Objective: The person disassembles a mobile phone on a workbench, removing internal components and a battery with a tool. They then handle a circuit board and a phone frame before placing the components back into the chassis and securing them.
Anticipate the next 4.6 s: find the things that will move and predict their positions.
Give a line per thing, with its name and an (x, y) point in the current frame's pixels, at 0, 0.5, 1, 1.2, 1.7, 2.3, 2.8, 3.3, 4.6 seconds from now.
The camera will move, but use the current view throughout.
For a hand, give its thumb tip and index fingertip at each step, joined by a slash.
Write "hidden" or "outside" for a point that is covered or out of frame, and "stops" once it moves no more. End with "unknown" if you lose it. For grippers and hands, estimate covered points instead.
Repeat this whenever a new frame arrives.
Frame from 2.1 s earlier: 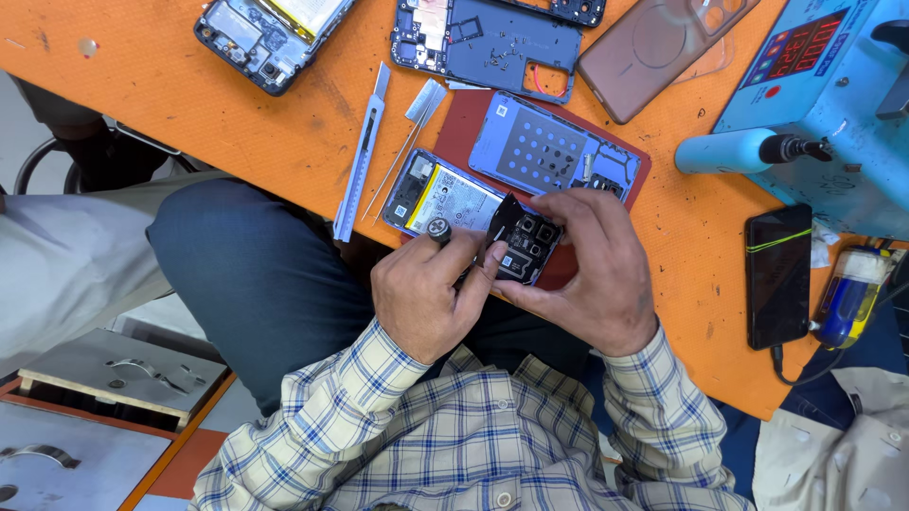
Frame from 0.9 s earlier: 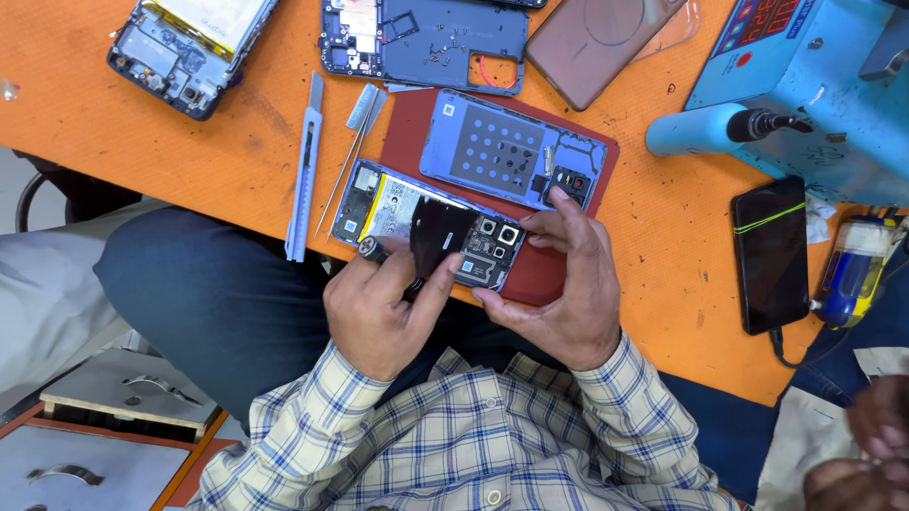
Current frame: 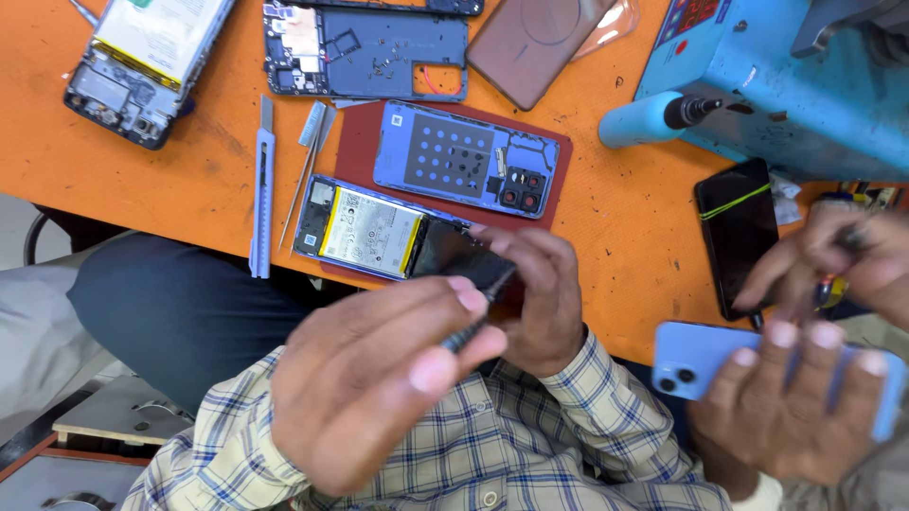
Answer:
opened blue phone with yellow-edged battery: (391, 237) (367, 222) (362, 216) (359, 216) (376, 200) (361, 212) (356, 209) (404, 232) (400, 238)
black motherboard cover with graphite sheet: (460, 258) (360, 220) (359, 212) (358, 213) (374, 199) (361, 210) (356, 205) (407, 233) (417, 242)
gray precision screwdriver: (462, 332) hidden hidden hidden hidden hidden (483, 214) (293, 202) (353, 206)
left hand: (484, 350)/(446, 332) (490, 233)/(506, 161) (489, 232)/(501, 151) (477, 258)/(521, 170) (511, 264)/(552, 217) (502, 260)/(544, 205) (500, 229)/(495, 165) (394, 239)/(341, 195) (408, 287)/(388, 189)
right hand: (449, 303)/(504, 238) (422, 332)/(424, 314) (462, 292)/(500, 259) (458, 299)/(503, 256) (741, 258)/(741, 268) (470, 298)/(517, 225) (465, 299)/(510, 242) (446, 293)/(493, 211) (435, 286)/(464, 214)

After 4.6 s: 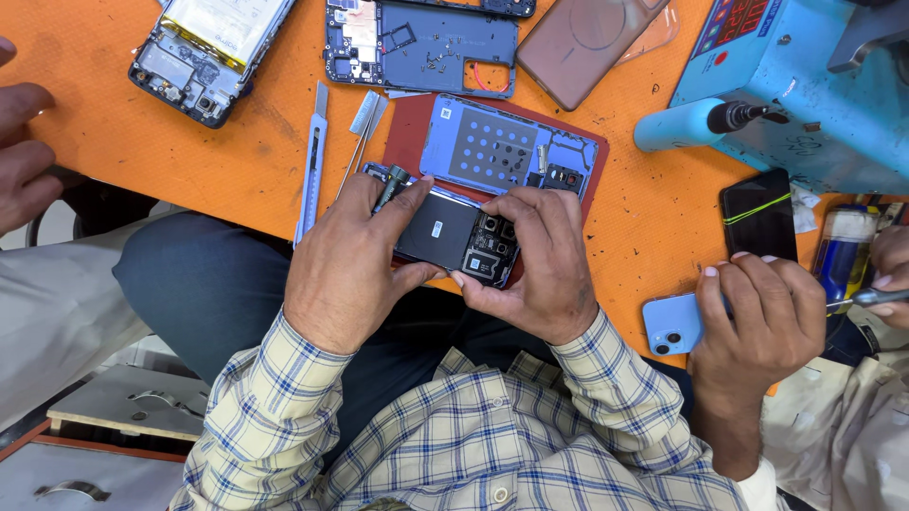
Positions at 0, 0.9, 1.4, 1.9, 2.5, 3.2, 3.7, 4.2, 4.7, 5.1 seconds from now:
gray precision screwdriver: (388, 192) (399, 190) (404, 196) (405, 194) (416, 215) (339, 132) (334, 126) (337, 144) stops
left hand: (435, 275)/(423, 176) (441, 270)/(438, 179) (441, 271)/(445, 189) (438, 270)/(442, 189) (438, 272)/(452, 222) (343, 166)/(346, 140) (336, 166)/(345, 125) (388, 265)/(421, 169) (373, 259)/(401, 158) (379, 275)/(395, 166)
right hand: (459, 276)/(494, 206) (468, 280)/(494, 195) (468, 276)/(495, 204) (469, 280)/(495, 204) (477, 294)/(504, 204) (457, 285)/(476, 207) (498, 296)/(543, 216) (486, 293)/(531, 215) (478, 288)/(517, 203) (481, 289)/(503, 197)

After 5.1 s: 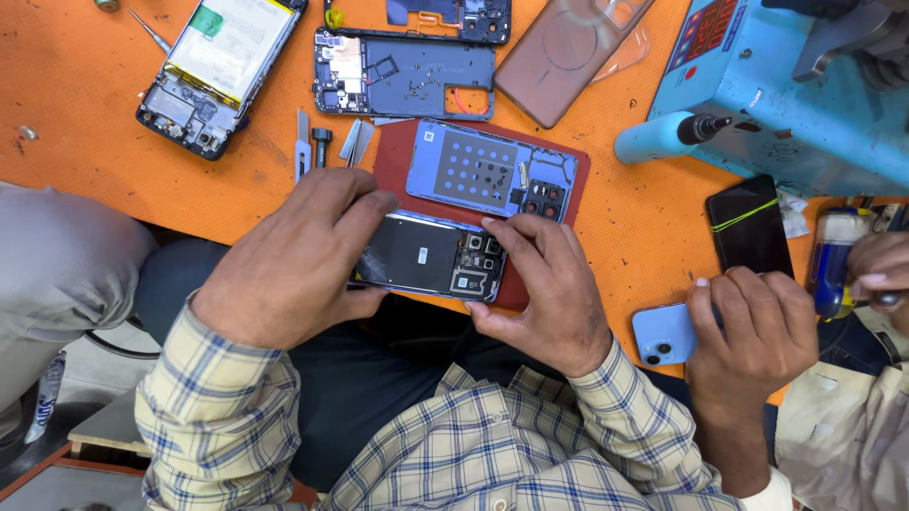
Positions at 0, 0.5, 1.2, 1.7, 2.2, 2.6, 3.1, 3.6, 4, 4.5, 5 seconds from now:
opened blue phone with yellow-edged battery: (416, 254) (440, 276) (455, 287) (450, 292) (455, 290) (460, 288) (449, 283) (438, 275) (435, 261) stops
black motherboard cover with graphite sheet: (426, 255) (460, 272) (479, 287) (476, 284) (486, 282) (491, 280) (482, 272) (483, 266) (506, 268) (509, 266) (580, 280)
left hand: (375, 299)/(385, 196) (446, 355)/(465, 228) (467, 342)/(512, 245) (474, 340)/(514, 242) (477, 338)/(516, 240) (471, 340)/(509, 233) (471, 334)/(491, 220) (460, 330)/(467, 214) (452, 320)/(445, 183) (441, 319)/(428, 177) (440, 319)/(425, 174)
right hand: (477, 309)/(491, 219) (468, 303)/(491, 218) (479, 307)/(508, 231) (484, 306)/(518, 224) (490, 308)/(519, 229) (495, 306)/(520, 233) (488, 301)/(512, 225) (488, 294)/(514, 225) (520, 304)/(545, 239) (530, 309)/(542, 239) (558, 309)/(608, 236)

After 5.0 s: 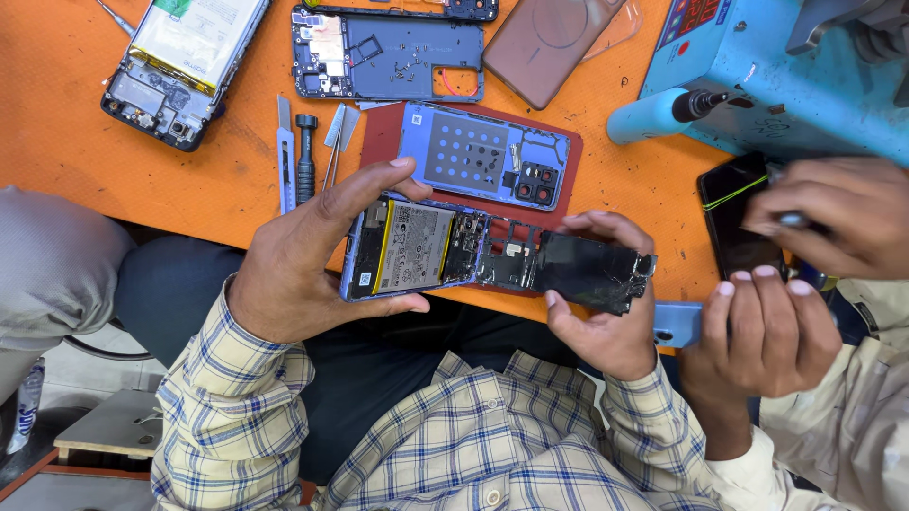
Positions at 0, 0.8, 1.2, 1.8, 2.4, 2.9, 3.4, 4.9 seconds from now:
opened blue phone with yellow-edged battery: (418, 248) (428, 255) (427, 247) (387, 258) (385, 245) (370, 247) (353, 247) (315, 189)
black motherboard cover with graphite sheet: (568, 267) (515, 269) (512, 265) (520, 268) (517, 265) (510, 268) (510, 272) (483, 263)
left hand: (424, 314)/(400, 163) (446, 319)/(438, 179) (456, 301)/(455, 196) (450, 312)/(416, 213) (442, 299)/(416, 195) (426, 304)/(403, 201) (407, 313)/(393, 216) (302, 165)/(347, 124)
right hand: (547, 298)/(596, 221) (487, 306)/(521, 212) (486, 299)/(511, 218) (493, 297)/(522, 222) (484, 300)/(505, 210) (488, 304)/(497, 217) (498, 314)/(487, 227) (472, 279)/(479, 212)

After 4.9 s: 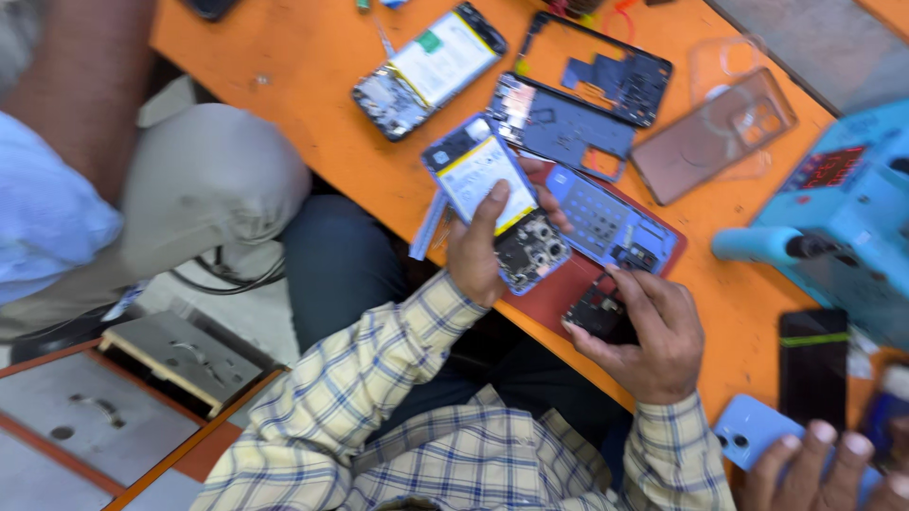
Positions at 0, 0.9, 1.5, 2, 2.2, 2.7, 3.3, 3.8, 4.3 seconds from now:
opened blue phone with yellow-edged battery: (494, 203) (510, 193) (507, 201) (511, 199) (511, 200) (510, 200) (539, 216) (542, 241) (543, 246)
black motherboard cover with graphite sheet: (606, 308) (672, 254) (622, 209) (616, 212) (676, 208) (619, 207) (661, 216) stops
left hand: (500, 182)/(537, 166) (505, 177)/(549, 159) (503, 182)/(541, 162) (507, 182)/(546, 161) (512, 184)/(548, 163) (513, 183)/(547, 162) (547, 226)/(565, 175) (562, 258)/(591, 208) (574, 273)/(598, 217)
right hand: (576, 322)/(613, 267) (819, 427)/(832, 420) (822, 426)/(835, 414) (821, 421)/(827, 405) (820, 415)/(831, 400) (832, 423)/(841, 404) (619, 295)/(664, 255) (639, 308)/(610, 288) (627, 308)/(608, 299)

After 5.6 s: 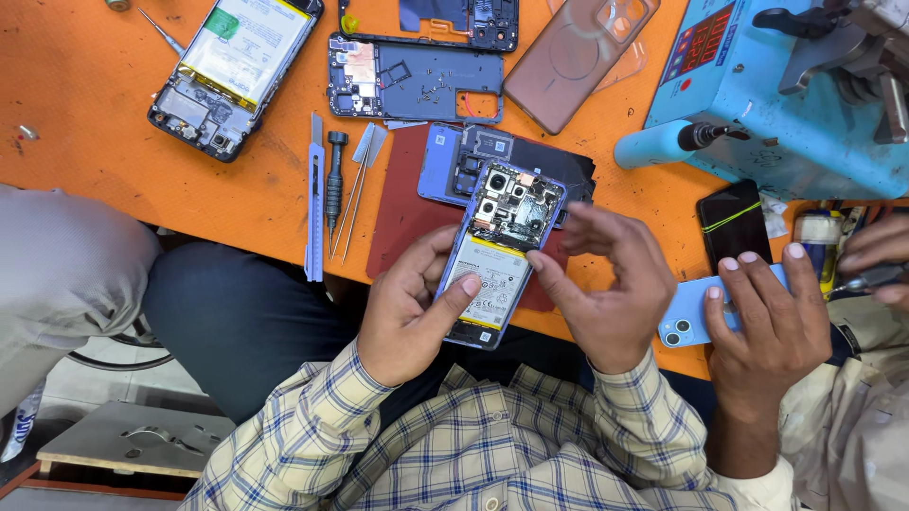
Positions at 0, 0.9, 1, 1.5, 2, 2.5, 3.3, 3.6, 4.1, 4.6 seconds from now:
left hand: (475, 281)/(481, 235) (476, 276)/(472, 227) (475, 274)/(470, 223) (477, 277)/(473, 226) (479, 281)/(481, 231) (479, 281)/(483, 233) (481, 290)/(470, 231) stops
right hand: (541, 254)/(576, 204) (521, 240)/(530, 230) (523, 239)/(533, 230) (506, 243)/(521, 231) (538, 228)/(546, 220) (541, 235)/(549, 221) (502, 256)/(507, 236) (508, 257)/(517, 238) stops

